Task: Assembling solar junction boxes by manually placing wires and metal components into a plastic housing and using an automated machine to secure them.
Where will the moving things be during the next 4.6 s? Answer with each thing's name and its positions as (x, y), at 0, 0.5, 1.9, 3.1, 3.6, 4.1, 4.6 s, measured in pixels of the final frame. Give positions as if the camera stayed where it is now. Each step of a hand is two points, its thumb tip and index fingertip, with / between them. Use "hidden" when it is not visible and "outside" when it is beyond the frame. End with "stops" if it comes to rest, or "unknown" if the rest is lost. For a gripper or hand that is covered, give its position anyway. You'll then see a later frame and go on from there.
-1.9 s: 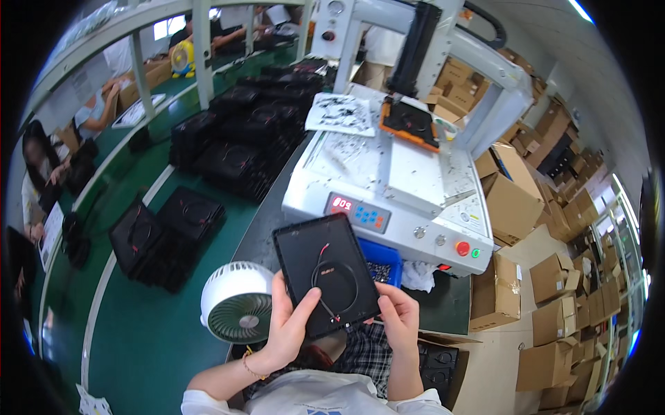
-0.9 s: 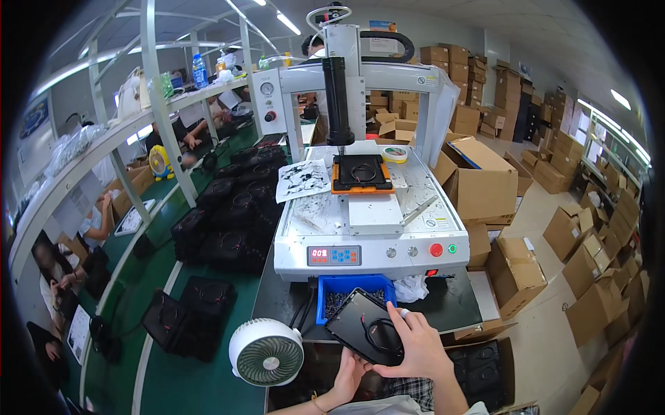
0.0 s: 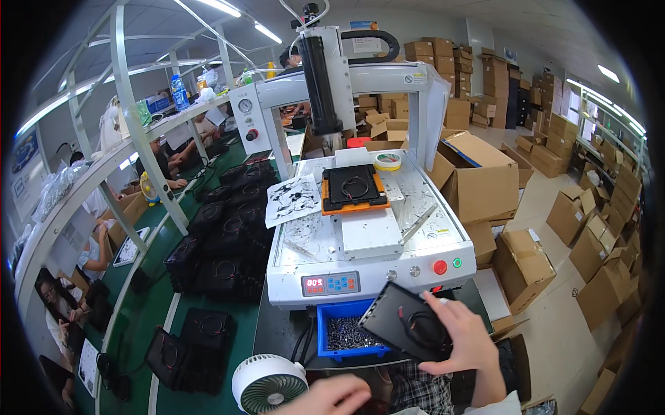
black plastic housing with coiled wire: (407, 324) (464, 310) (352, 205) (348, 182) stops
black plastic housing with coiled wire: (353, 187) (357, 206) (274, 257) (369, 360) (372, 388) (345, 368) (283, 353)
left hand: (365, 393)/(367, 387) (361, 194)/(327, 202) (292, 267)/(243, 233) (326, 342)/(326, 312) (329, 361)/(387, 361) (315, 366)/(374, 354) (266, 378)/(293, 314)
right hand: (420, 365)/(429, 294) (470, 350)/(484, 283) (359, 211)/(379, 186) (424, 318)/(401, 309) (404, 366)/(393, 356) (417, 404)/(427, 396) (357, 406)/(359, 387)

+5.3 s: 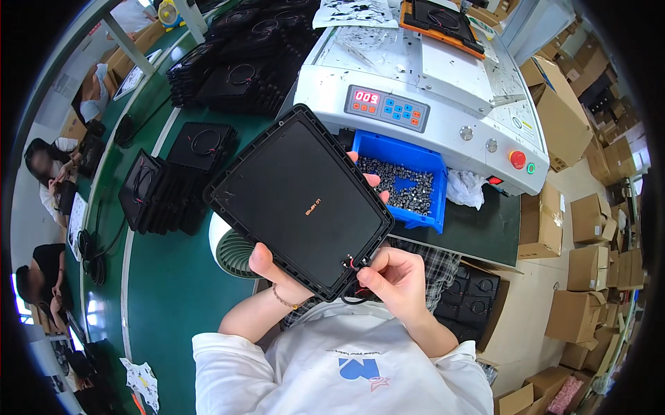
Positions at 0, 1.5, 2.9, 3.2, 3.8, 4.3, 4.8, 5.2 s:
black plastic housing with coiled wire: (299, 202) (178, 372) (176, 386) (176, 386) hidden hidden hidden hidden
black plastic housing with coiled wire: (234, 80) (234, 80) (229, 82) (216, 84) (199, 103) (256, 130) (266, 147) (317, 170)
small metal component: hidden hidden hidden hidden hidden hidden (405, 179) (399, 242)
left hand: (240, 245)/(336, 146) (163, 394)/(166, 373) (239, 95)/(253, 114) (228, 86)/(241, 98) (167, 145)/(177, 129) (248, 161)/(243, 131) (286, 180)/(268, 137) (336, 210)/(315, 161)
right hand: (358, 276)/(364, 277) (476, 208)/(456, 213) (465, 228)/(461, 237) (456, 228)/(452, 237) (413, 193)/(410, 186) (404, 193)/(405, 188) (412, 185)/(412, 178) (413, 242)/(411, 232)

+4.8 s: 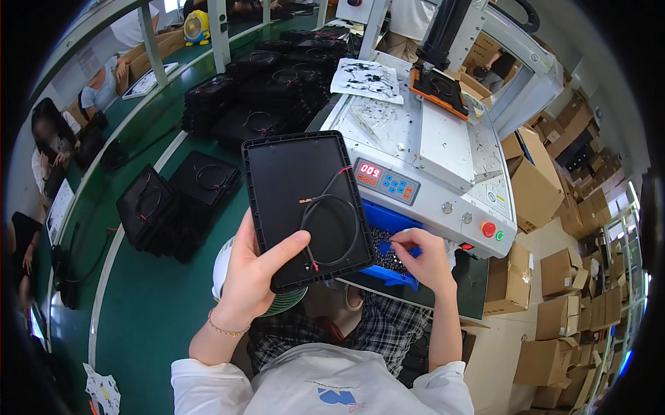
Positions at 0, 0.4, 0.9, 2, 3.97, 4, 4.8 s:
black plastic housing with coiled wire: (441, 89) (441, 89) (441, 89) (441, 89) (441, 120) (441, 119) (351, 93)
black plastic housing with coiled wire: (308, 210) (340, 233) (348, 244) (358, 252) (517, 233) (517, 228) (437, 121)
small metal component: (390, 242) (386, 294) (369, 308) hidden hidden hidden hidden
left hand: (306, 235)/(290, 193) (339, 264)/(324, 221) (341, 280)/(329, 226) (358, 283)/(348, 235) (469, 142)/(427, 90) (469, 140)/(425, 88) (387, 116)/(327, 51)
right hand: (396, 247)/(396, 242) (398, 295)/(398, 287) (374, 311)/(374, 303) (376, 326)/(394, 278) (497, 261)/(530, 211) (498, 254)/(532, 205) (405, 112)/(457, 103)

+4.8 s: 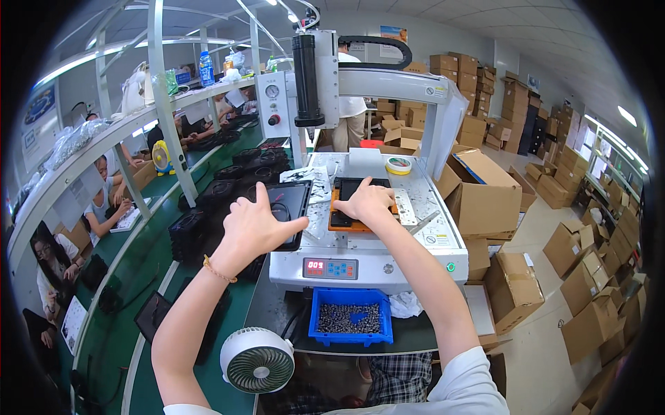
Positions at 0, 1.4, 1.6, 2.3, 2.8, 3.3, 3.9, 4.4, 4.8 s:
black plastic housing with coiled wire: (279, 215) (362, 320) (362, 346) (369, 368) (291, 317) (289, 323) (296, 332) (300, 336) (277, 341)
black plastic housing with coiled wire: (362, 201) (357, 180) stops
left hand: (305, 224)/(255, 187) (371, 360)/(342, 289) (330, 321)/(326, 298) (333, 338)/(388, 349) (253, 316)/(308, 288) (266, 342)/(306, 293) (275, 352)/(316, 302) (279, 351)/(318, 307) (252, 356)/(293, 306)
right hand: (334, 206)/(375, 176) (414, 304)/(395, 294) (418, 314)/(396, 306) (390, 352)/(385, 344) (385, 400)/(391, 392) (348, 381)/(351, 373) (345, 377)/(347, 375) (345, 374)/(345, 369) (375, 353)/(340, 361)

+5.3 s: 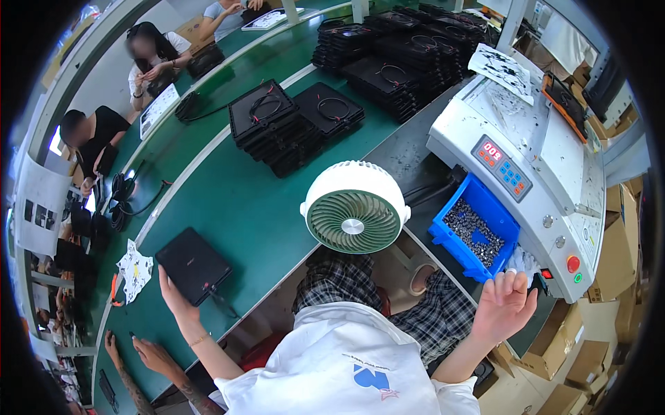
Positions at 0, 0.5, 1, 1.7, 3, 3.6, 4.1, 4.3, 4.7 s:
black plastic housing with coiled wire: (193, 266) (186, 285) (186, 285) hidden hidden hidden hidden hidden hidden
black plastic housing with coiled wire: (382, 75) (382, 75) (382, 76) (368, 76) (459, 205) (454, 203) (466, 222) (473, 228) (538, 255)
small metal component: hidden hidden hidden (499, 253) (436, 282) hidden hidden hidden hidden
left hand: (160, 266)/(179, 254) (181, 222)/(194, 222) (383, 89)/(376, 108) (329, 92)/(345, 77) (438, 222)/(442, 186) (436, 222)/(438, 187) (444, 267)/(445, 220) (443, 278)/(450, 234) outside
right hand: (536, 288)/(517, 291) (530, 289)/(510, 296) (535, 323)/(520, 327) (505, 263)/(505, 258) (441, 294)/(443, 277) (478, 270)/(497, 238) (430, 289)/(494, 221) (440, 287)/(504, 219) (486, 299)/(551, 244)

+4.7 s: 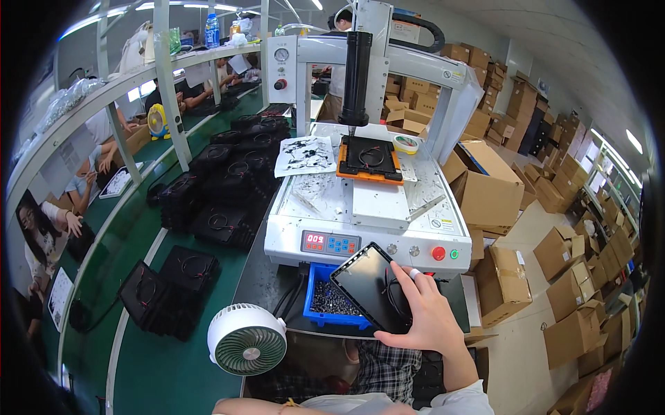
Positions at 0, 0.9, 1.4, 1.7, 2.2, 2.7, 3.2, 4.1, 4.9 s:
black plastic housing with coiled wire: (370, 157) (370, 157) (372, 176) (369, 174) (321, 157) (277, 187) (319, 234) (338, 290) (338, 291)
black plastic housing with coiled wire: (378, 289) (404, 290) (452, 288) (462, 280) (398, 177) (370, 175) (368, 157) stops
left hand: outside (371, 327)/(387, 339) (371, 165)/(339, 172) (399, 181)/(350, 151) (358, 155)/(304, 144) (303, 193)/(252, 164) (334, 254)/(287, 195) (345, 329)/(310, 251) (342, 328)/(310, 255)
right hand: (378, 335)/(398, 265) (402, 333)/(423, 267) (445, 329)/(472, 266) (453, 316)/(480, 259) (380, 194)/(419, 167) (338, 175)/(384, 157) (449, 268)/(459, 251) (381, 175)/(385, 154) (385, 168)/(386, 149)

